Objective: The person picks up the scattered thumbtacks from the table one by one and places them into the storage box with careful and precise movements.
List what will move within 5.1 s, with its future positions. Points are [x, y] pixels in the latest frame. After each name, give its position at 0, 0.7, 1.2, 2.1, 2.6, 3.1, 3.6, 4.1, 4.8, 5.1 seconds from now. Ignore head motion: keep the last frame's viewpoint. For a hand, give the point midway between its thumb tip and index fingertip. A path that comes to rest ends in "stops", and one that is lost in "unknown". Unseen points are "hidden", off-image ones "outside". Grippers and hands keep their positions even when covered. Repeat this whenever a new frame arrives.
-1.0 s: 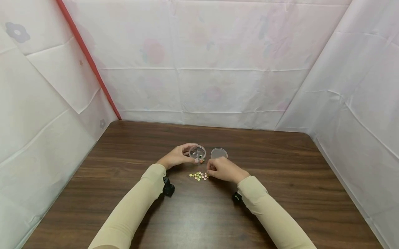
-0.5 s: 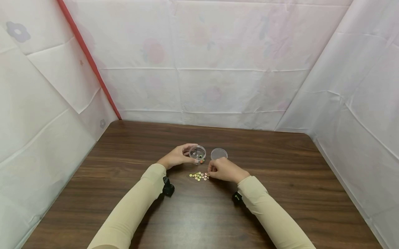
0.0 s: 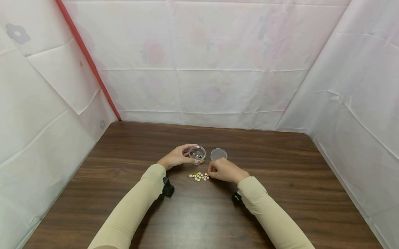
small thumbtack: [208, 174] [207, 171] [205, 158] [201, 155] [201, 156] [200, 156] hidden hidden hidden hidden
right hand: [204, 175] [203, 171] [200, 158] [196, 156] [196, 156] [195, 156] [198, 159] [199, 168] [200, 174] [201, 174]

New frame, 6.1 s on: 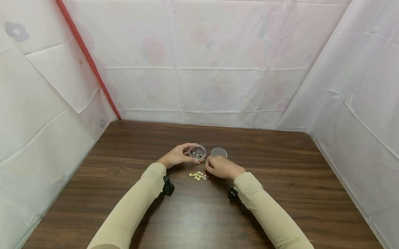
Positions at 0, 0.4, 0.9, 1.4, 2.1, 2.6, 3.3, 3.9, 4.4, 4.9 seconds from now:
pink thumbtack: [206, 170] [206, 165] [201, 156] [201, 155] [200, 154] hidden hidden hidden hidden hidden
right hand: [201, 168] [200, 165] [196, 156] [195, 155] [195, 154] [198, 156] [202, 171] [203, 177] [205, 175] [203, 173]

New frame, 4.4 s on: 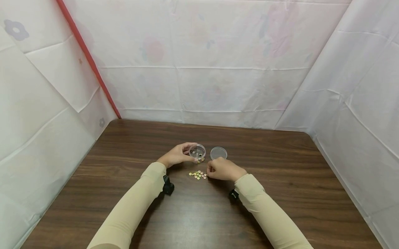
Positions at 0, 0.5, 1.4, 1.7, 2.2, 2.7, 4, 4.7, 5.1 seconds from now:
pale thumbtack: [208, 175] [207, 172] [203, 155] [201, 154] [199, 154] [199, 154] hidden hidden hidden
right hand: [205, 174] [203, 172] [197, 156] [196, 155] [194, 155] [193, 155] [200, 170] [200, 175] [200, 175]

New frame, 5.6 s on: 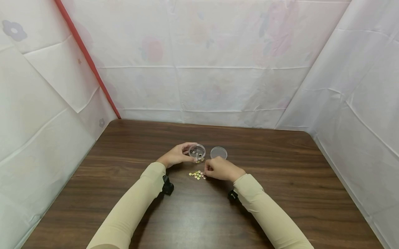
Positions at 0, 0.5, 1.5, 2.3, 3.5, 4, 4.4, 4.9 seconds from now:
pink thumbtack: [204, 174] [204, 171] [203, 153] [202, 150] hidden hidden hidden hidden
right hand: [200, 174] [200, 172] [198, 154] [196, 150] [198, 155] [198, 165] [199, 171] [199, 178]

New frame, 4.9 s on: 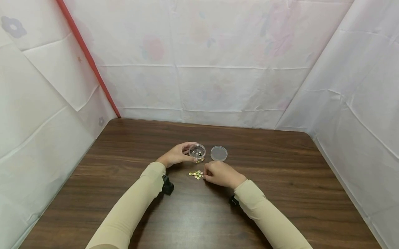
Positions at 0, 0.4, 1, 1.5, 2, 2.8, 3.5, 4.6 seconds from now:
pink thumbtack: [204, 177] [205, 178] [205, 176] [204, 170] [202, 158] [197, 153] [194, 153] hidden
right hand: [199, 178] [200, 178] [200, 176] [199, 169] [198, 157] [191, 152] [188, 153] [196, 160]

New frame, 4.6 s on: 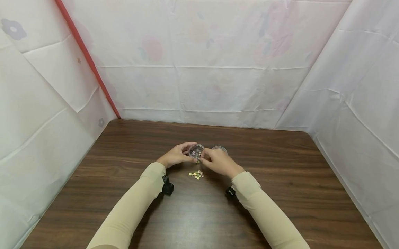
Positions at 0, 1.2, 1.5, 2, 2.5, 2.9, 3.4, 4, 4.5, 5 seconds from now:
pale thumbtack: [203, 176] [203, 176] [203, 175] [203, 174] [203, 172] [202, 164] [198, 155] [194, 153] [194, 153] hidden
right hand: [196, 160] [197, 177] [198, 176] [198, 172] [198, 171] [196, 164] [193, 156] [189, 153] [188, 153] [193, 154]

